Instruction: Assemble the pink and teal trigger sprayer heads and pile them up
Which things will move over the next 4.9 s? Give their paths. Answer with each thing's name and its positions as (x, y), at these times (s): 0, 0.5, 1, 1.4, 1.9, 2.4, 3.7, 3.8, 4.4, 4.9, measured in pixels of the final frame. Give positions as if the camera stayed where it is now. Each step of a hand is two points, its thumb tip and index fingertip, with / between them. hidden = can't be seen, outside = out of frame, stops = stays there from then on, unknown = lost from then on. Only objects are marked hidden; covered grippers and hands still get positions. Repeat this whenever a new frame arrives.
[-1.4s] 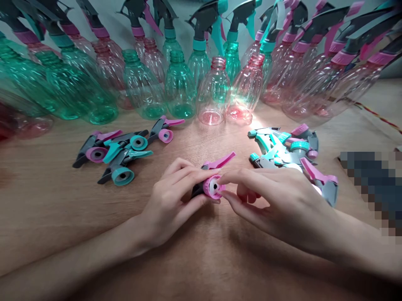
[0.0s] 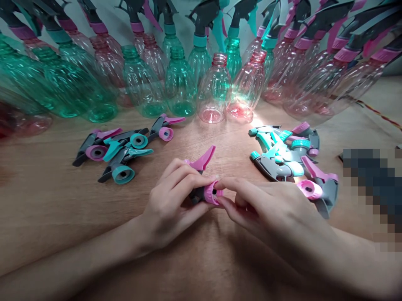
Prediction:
pink and grey trigger sprayer head: (201, 181) (210, 168) (231, 152) (249, 154) (234, 149) (234, 149) (240, 146) stops
teal and grey trigger sprayer head: (121, 165) (121, 165) (121, 165) (121, 165) (121, 165) (124, 164) (157, 203) (136, 221) outside (65, 199)
pink and grey trigger sprayer head: (162, 127) (162, 127) (162, 127) (162, 127) (162, 127) (162, 127) (162, 127) (164, 127) (175, 129) (171, 132)
pink and grey trigger sprayer head: (92, 146) (92, 146) (92, 146) (92, 146) (92, 146) (92, 146) (92, 146) (92, 146) (130, 170) (122, 174)
teal and grey trigger sprayer head: (123, 142) (123, 142) (123, 142) (123, 142) (123, 142) (123, 142) (123, 142) (122, 146) (157, 165) (162, 165)
small white washer: (123, 174) (123, 174) (123, 174) (123, 174) (123, 174) (124, 175) (146, 224) (149, 230) (4, 258) (76, 205)
left hand: (217, 197)/(218, 185) (213, 186)/(224, 168) (244, 166)/(244, 147) (254, 135)/(261, 131) (201, 178)/(212, 172) (134, 177)/(131, 160) (169, 211)/(177, 193) (150, 226)/(160, 211) (56, 242)/(12, 230) (108, 206)/(92, 182)
right hand: (225, 199)/(220, 194) (260, 251)/(264, 252) (274, 262)/(274, 260) (245, 174)/(250, 124) (226, 166)/(228, 138) (227, 163)/(230, 138) (126, 149)/(129, 134) (102, 167)/(92, 141) (117, 200)/(109, 162) (127, 184)/(140, 150)

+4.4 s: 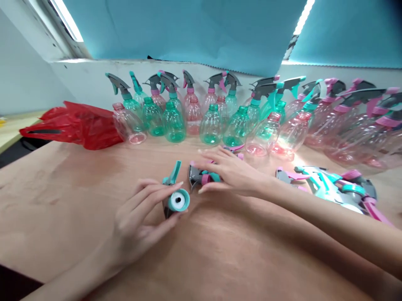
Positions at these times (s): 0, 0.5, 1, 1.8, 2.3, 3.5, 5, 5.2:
teal and grey trigger sprayer head: (173, 191) (199, 180) (255, 187) (284, 195) (281, 189) (279, 189) (271, 187) (272, 188)
pink and grey trigger sprayer head: (231, 152) (225, 154) (228, 164) stops
pink and grey trigger sprayer head: (197, 176) (193, 177) (188, 179) stops
teal and grey trigger sprayer head: (212, 177) (211, 179) (200, 176) stops
small white washer: (178, 201) (204, 185) (262, 197) (288, 203) (284, 196) (285, 198) (278, 194) (280, 195)
left hand: (177, 206)/(184, 188) (204, 193)/(208, 175) (251, 202)/(260, 184) (269, 207)/(285, 198) (268, 200)/(280, 193) (268, 203)/(282, 195) (264, 202)/(272, 194) (266, 203)/(272, 194)
right hand: (201, 192)/(193, 166) (204, 184)/(208, 162) (288, 175)/(272, 172) (295, 207)/(300, 199) (285, 202)/(296, 191) (281, 205)/(294, 202) (284, 202)/(273, 195) (285, 203)/(277, 194)

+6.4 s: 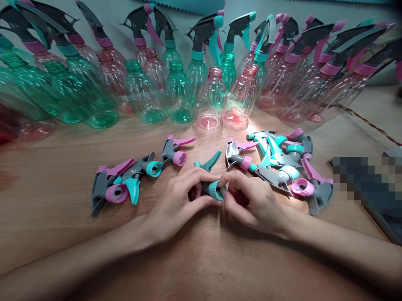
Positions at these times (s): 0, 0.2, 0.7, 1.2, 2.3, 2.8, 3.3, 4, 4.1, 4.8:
teal and grey trigger sprayer head: (209, 181) (209, 180) (213, 187) (215, 187) (215, 185) (215, 186) (213, 185) (205, 175) (205, 175) (218, 191)
small white washer: hidden hidden hidden hidden hidden hidden (232, 195) (226, 195) (230, 201) (236, 211)
left hand: (218, 198)/(222, 185) (218, 198)/(223, 181) (219, 206)/(229, 188) (215, 201)/(226, 190) (221, 201)/(225, 187) (220, 202)/(224, 189) (217, 201)/(223, 189) (208, 189)/(212, 175) (209, 190)/(212, 175) (222, 208)/(227, 197)
right hand: (226, 194)/(219, 189) (228, 195)/(219, 190) (223, 203)/(235, 184) (223, 203)/(220, 182) (225, 203)/(216, 187) (223, 200)/(216, 190) (228, 194)/(210, 184) (220, 200)/(212, 204) (219, 200)/(217, 207) (236, 175)/(251, 209)

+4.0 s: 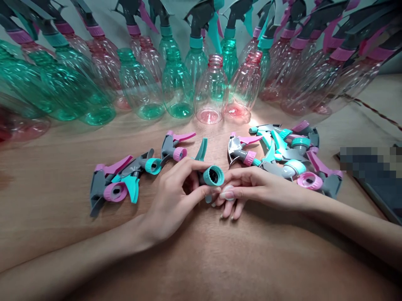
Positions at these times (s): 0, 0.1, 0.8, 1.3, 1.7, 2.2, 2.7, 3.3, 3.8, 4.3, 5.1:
teal and grey trigger sprayer head: (207, 171) (207, 172) (220, 187) (224, 194) (210, 171) (213, 174) (217, 180) (217, 179) (215, 178) (216, 178) (210, 175)
small white washer: (229, 191) (233, 198) (240, 208) (245, 216) (245, 216) (248, 226) (229, 191) (227, 188) (224, 186) (226, 187) hidden
left hand: (210, 186)/(214, 171) (211, 187)/(213, 172) (225, 205)/(230, 194) (228, 205)/(224, 204) (220, 188)/(218, 175) (218, 192)/(220, 177) (223, 200)/(230, 185) (225, 199)/(230, 179) (219, 197)/(227, 180) (225, 199)/(231, 182) (216, 191)/(225, 177)
right hand: (223, 197)/(215, 202) (222, 197)/(220, 204) (241, 172)/(257, 207) (224, 183)/(230, 194) (259, 223)/(256, 210) (245, 232)/(250, 218) (237, 195)/(238, 190) (240, 187)/(233, 191) (235, 188)/(225, 188) (242, 185)/(236, 190) (229, 192)/(221, 185)

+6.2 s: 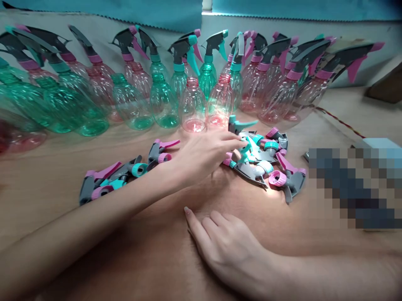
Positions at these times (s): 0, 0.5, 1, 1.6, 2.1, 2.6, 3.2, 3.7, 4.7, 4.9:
teal and grey trigger sprayer head: (237, 129) (244, 135) stops
pink and grey trigger sprayer head: (158, 153) (160, 155) (172, 166) (194, 183) (196, 187) (192, 179) (186, 178) (190, 181) (193, 186) (194, 186)
left hand: (234, 153)/(248, 151) (163, 151)/(172, 144) (176, 178)/(180, 170) (196, 197)/(197, 187) (202, 200)/(200, 195) (196, 193)/(196, 180) (194, 190)/(192, 180) (195, 190)/(196, 181) (197, 198)/(203, 186) (197, 199)/(204, 188)
right hand: (214, 234)/(189, 212) (201, 234)/(183, 219) (198, 205)/(195, 206) (198, 197)/(204, 184) (202, 202)/(194, 173) (199, 195)/(204, 179) (202, 200)/(189, 181) (202, 198)/(194, 185) (207, 205)/(200, 206) (207, 207)/(201, 209)

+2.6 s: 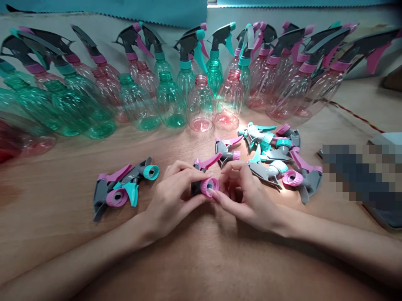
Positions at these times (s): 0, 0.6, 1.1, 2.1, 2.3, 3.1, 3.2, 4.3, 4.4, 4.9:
left hand: (211, 194)/(211, 181) (209, 191)/(207, 181) (209, 191)/(210, 181) (211, 199)/(218, 187) (212, 200)/(218, 188) (209, 197)/(212, 180) (212, 199)/(213, 182) (214, 202)/(215, 183) stops
right hand: (214, 196)/(219, 180) (219, 201)/(204, 182) (217, 199)/(209, 186) (221, 206)/(214, 207) (221, 208)/(216, 210) (227, 196)/(225, 197) (225, 195)/(226, 199) (223, 198)/(218, 192) (224, 199)/(217, 190) (219, 200)/(215, 193)

